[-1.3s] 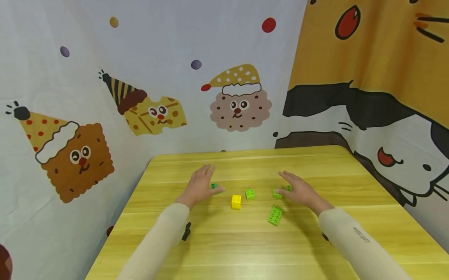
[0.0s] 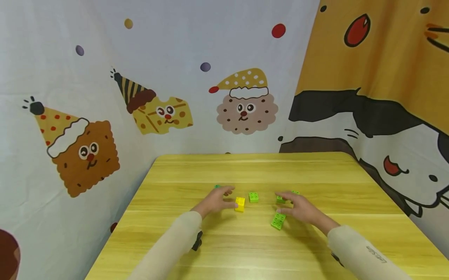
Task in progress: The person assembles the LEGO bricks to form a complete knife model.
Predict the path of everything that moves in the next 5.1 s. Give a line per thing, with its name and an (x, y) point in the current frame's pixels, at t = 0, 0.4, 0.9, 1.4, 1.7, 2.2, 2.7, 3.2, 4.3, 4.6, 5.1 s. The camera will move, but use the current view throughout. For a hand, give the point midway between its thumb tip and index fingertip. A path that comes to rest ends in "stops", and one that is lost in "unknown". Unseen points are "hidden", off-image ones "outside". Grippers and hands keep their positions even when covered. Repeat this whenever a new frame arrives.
yellow square brick: (240, 205) (240, 205) (240, 205) (240, 204) (240, 204) (240, 204) (241, 204) (243, 204) (249, 207) stops
long lime green brick: (279, 220) (279, 220) (279, 220) (279, 220) (278, 220) (276, 219) (269, 211) (264, 201) (252, 197) (249, 199) (248, 200)
left hand: (237, 197) (239, 200) (239, 201) (241, 204) (240, 204) (240, 203) (241, 204) (242, 204) (250, 206) stops
right hand: (278, 202) (280, 208) (281, 215) (280, 217) (280, 218) (281, 219) (275, 213) (270, 201) (258, 199) (255, 200) (253, 202)

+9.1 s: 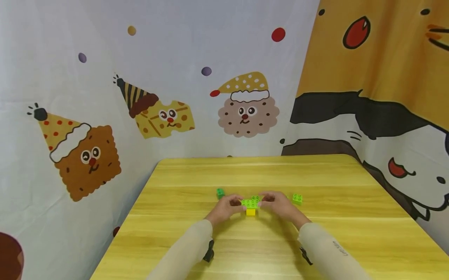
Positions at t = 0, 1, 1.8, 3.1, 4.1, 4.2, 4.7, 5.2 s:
lime green square brick: (297, 199) (297, 199) (297, 199) (298, 197) (294, 190) (292, 188) (286, 187) (276, 187)
right hand: (260, 199) (291, 180) (306, 192) (302, 198) (298, 190) (297, 189) (289, 188) (279, 187)

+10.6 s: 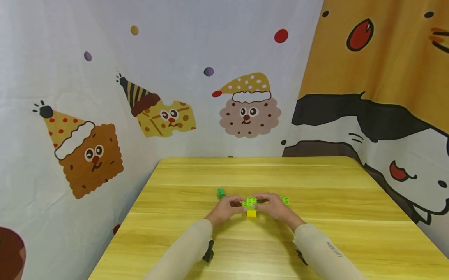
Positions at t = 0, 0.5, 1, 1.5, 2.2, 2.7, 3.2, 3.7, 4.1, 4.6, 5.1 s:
lime green square brick: hidden (256, 199) (256, 199) (256, 199) (256, 199) (256, 199) (258, 197) (259, 194) (258, 192) (257, 189) (254, 189)
right hand: (253, 203) (258, 197) (266, 193) (266, 193) (262, 198) (261, 200) (262, 199) (263, 196) (262, 193) (261, 191) (258, 192)

